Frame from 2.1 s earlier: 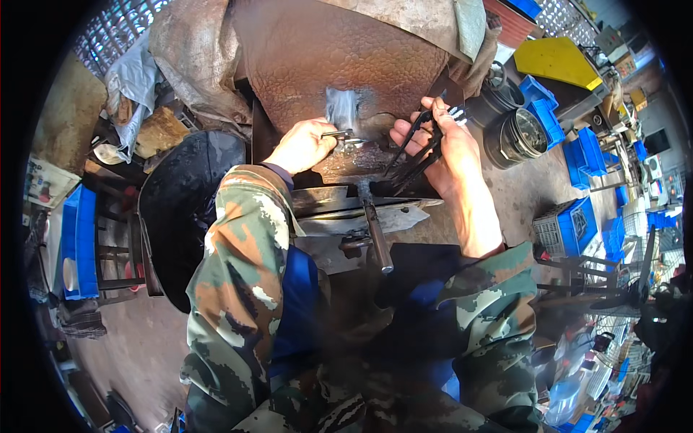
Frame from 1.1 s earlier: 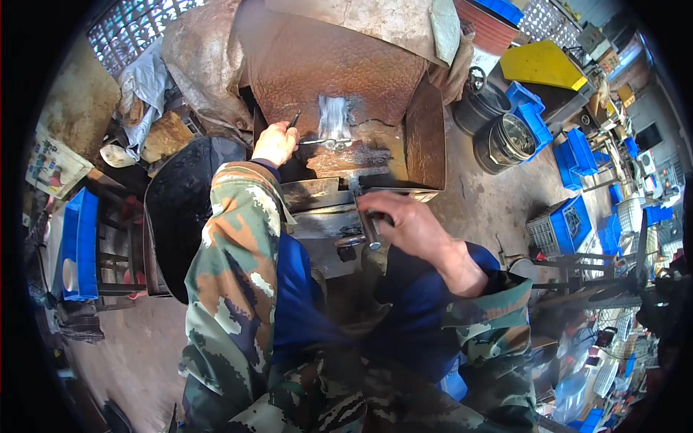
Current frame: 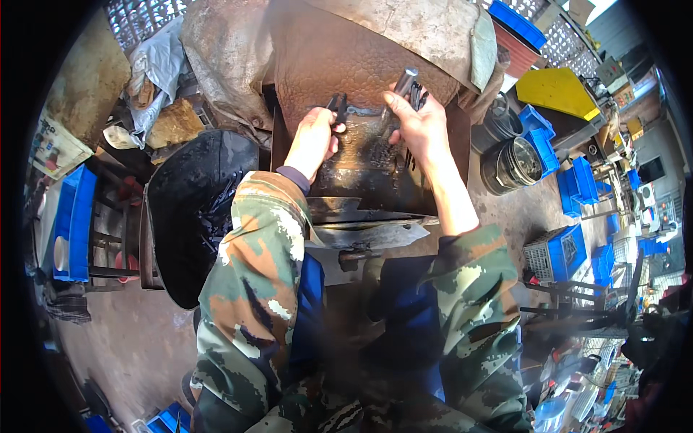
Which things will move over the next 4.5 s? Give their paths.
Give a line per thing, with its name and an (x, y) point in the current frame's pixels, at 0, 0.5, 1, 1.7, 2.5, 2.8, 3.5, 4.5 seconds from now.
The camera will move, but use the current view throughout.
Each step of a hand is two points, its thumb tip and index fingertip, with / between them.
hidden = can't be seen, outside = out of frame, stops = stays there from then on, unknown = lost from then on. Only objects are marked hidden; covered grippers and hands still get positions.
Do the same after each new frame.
metal lever handle with grinding jig: (398, 97) (393, 70) (389, 71) (373, 84) (384, 91) (384, 96) (383, 94) (408, 62)
thick bunch of dark metal blades: (417, 108) (406, 79) (404, 78) hidden hidden hidden hidden hidden
small bunch of dark metal blanks: (337, 109) (338, 115) (343, 116) hidden hidden hidden hidden (404, 73)
single steel blade: (363, 111) (325, 104) (323, 105) (309, 101) (321, 103) (321, 101) (320, 103) (335, 100)
left hand: (329, 116)/(336, 116) (354, 134)/(346, 131) (348, 133)/(345, 130) (484, 318)/(472, 313) (464, 335)/(477, 307) (475, 338)/(489, 305) (509, 319)/(531, 274) (399, 91)/(400, 87)
right hand: (388, 93)/(391, 94) (384, 68)/(388, 68) (379, 66)/(385, 71) (371, 57)/(373, 64) (382, 60)/(386, 66) (382, 61)/(386, 67) (381, 61)/(385, 67) (398, 62)/(399, 59)

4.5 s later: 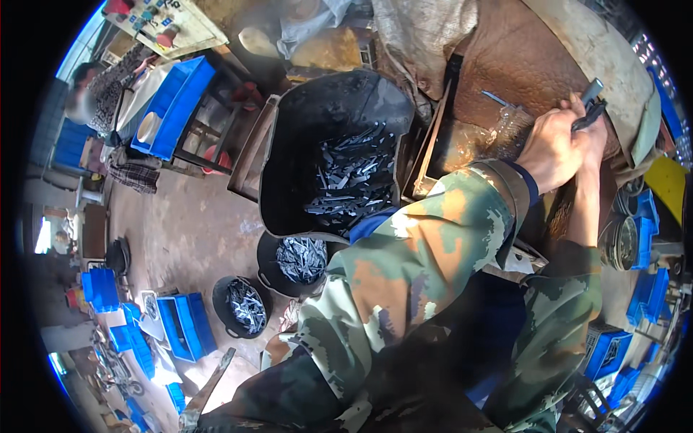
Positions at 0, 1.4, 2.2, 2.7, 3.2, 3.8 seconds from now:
metal lever handle with grinding jig: (581, 101) (579, 106) (580, 99) (585, 173) (512, 274) (512, 270)
thick bunch of dark metal blades: hidden (598, 114) (593, 111) (574, 200) (533, 262) (570, 208)
small bunch of dark metal blanks: (588, 117) (565, 115) (558, 105) (561, 96) (517, 138) (523, 136)
single steel blade: (495, 97) (492, 98) (494, 98) hidden hidden (545, 173)
left hand: (579, 132)/(579, 127) (562, 126)/(561, 133) (556, 121)/(558, 132) (566, 118)/(567, 125) (511, 149)/(506, 136) (519, 147)/(513, 150)
right hand: (573, 96)/(574, 93) (580, 101)/(577, 97) (572, 94)/(574, 97) (558, 166)/(560, 162) (514, 266)/(514, 245) (567, 181)/(560, 178)

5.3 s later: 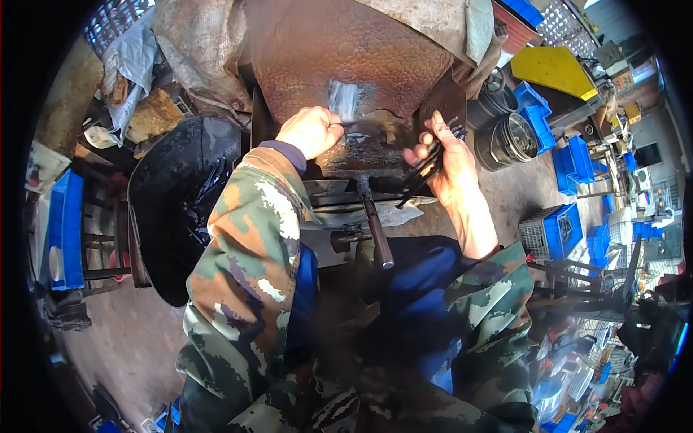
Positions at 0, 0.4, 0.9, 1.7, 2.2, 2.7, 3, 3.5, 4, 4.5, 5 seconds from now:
metal lever handle with grinding jig: (376, 229) (376, 229) (385, 234) (395, 78) (376, 47) (391, 44) stops
thick bunch of dark metal blades: (433, 160) (454, 171) (445, 144) (428, 98) (411, 47) (423, 44) stops
small bunch of dark metal blanks: hidden (346, 107) (327, 103) (374, 59) (367, 66) (378, 65) stops
single steel blade: (346, 126) (345, 135) (345, 135) (301, 89) (305, 83) (315, 78) stops
left hand: (337, 131)/(337, 126) (335, 114)/(336, 112) (316, 112)/(314, 111) (363, 74)/(366, 80) (359, 82)/(359, 86) (367, 82)/(368, 90) (370, 83)/(371, 90) (369, 83)/(370, 91) (369, 82)/(373, 89) (374, 87)/(372, 94) (367, 82)/(370, 90)
right hand: (440, 121)/(429, 124) (431, 166)/(424, 158) (400, 237)/(372, 217) (391, 86)/(398, 82) (380, 47)/(382, 48) (392, 43)/(394, 42) (392, 41)/(393, 39) (389, 42)/(393, 41) stops

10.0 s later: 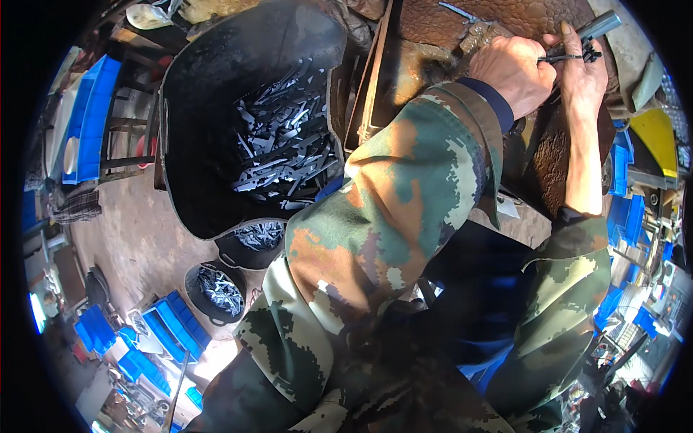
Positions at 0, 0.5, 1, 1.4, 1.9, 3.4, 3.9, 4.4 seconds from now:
metal lever handle with grinding jig: (584, 34) (585, 35) (586, 36) (587, 36) (584, 34) (491, 223) stops
thick bunch of dark metal blades: (590, 53) (592, 54) (593, 54) (593, 54) (589, 52) (567, 162) (560, 155) (566, 149)
small bunch of dark metal blanks: (556, 57) (559, 60) (559, 62) (559, 61) (558, 59) (461, 69) (512, 52) (481, 43)
single steel blade: (457, 12) (459, 11) (461, 11) (462, 12) (458, 10) hidden (551, 105) (575, 98)
left hand: (542, 67)/(535, 62) (546, 73)/(534, 68) (548, 74)/(537, 68) (548, 73)/(540, 64) (551, 70)/(541, 63) (459, 78)/(450, 73) (512, 71)/(510, 82) (470, 51)/(474, 55)
right hand: (563, 27)/(560, 33) (565, 28)/(562, 34) (567, 28)/(562, 35) (566, 29)/(563, 36) (564, 28)/(559, 33) (544, 145)/(540, 147) (564, 112)/(559, 109) (571, 106)/(561, 105)

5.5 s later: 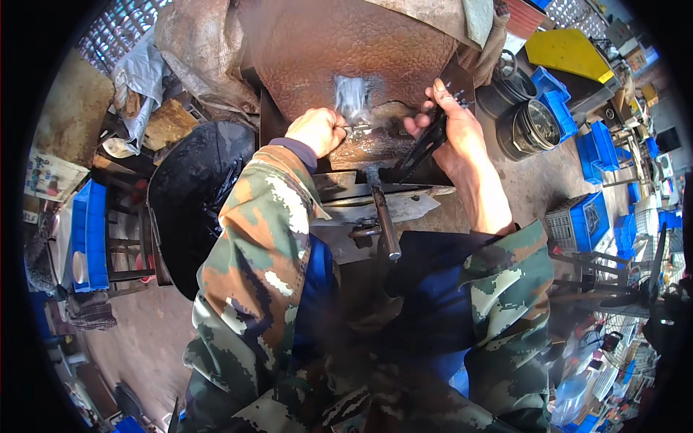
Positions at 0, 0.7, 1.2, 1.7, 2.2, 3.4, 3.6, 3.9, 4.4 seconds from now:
metal lever handle with grinding jig: (386, 221) (389, 219) (411, 153) (381, 38) (386, 33) hidden hidden (360, 63) (370, 58)
thick bunch of dark metal blades: (432, 136) hidden hidden (414, 33) (418, 30) (397, 91) (404, 82) (390, 84) (399, 81)
left hand: (338, 132)/(344, 126) (326, 117)/(320, 115) (345, 85)/(338, 85) (369, 84)/(364, 83) (366, 81)/(364, 82) (427, 364)/(427, 351) (427, 325)/(423, 314) (206, 199)/(215, 195) (202, 260)/(204, 236)
right hand: (440, 88)/(429, 94) (399, 219)/(377, 202) (397, 158)/(394, 136) (379, 36)/(387, 35) (383, 31)/(389, 32) (371, 28)/(380, 36) (381, 29)/(386, 37) (365, 24)/(369, 34) (371, 32)/(384, 34)

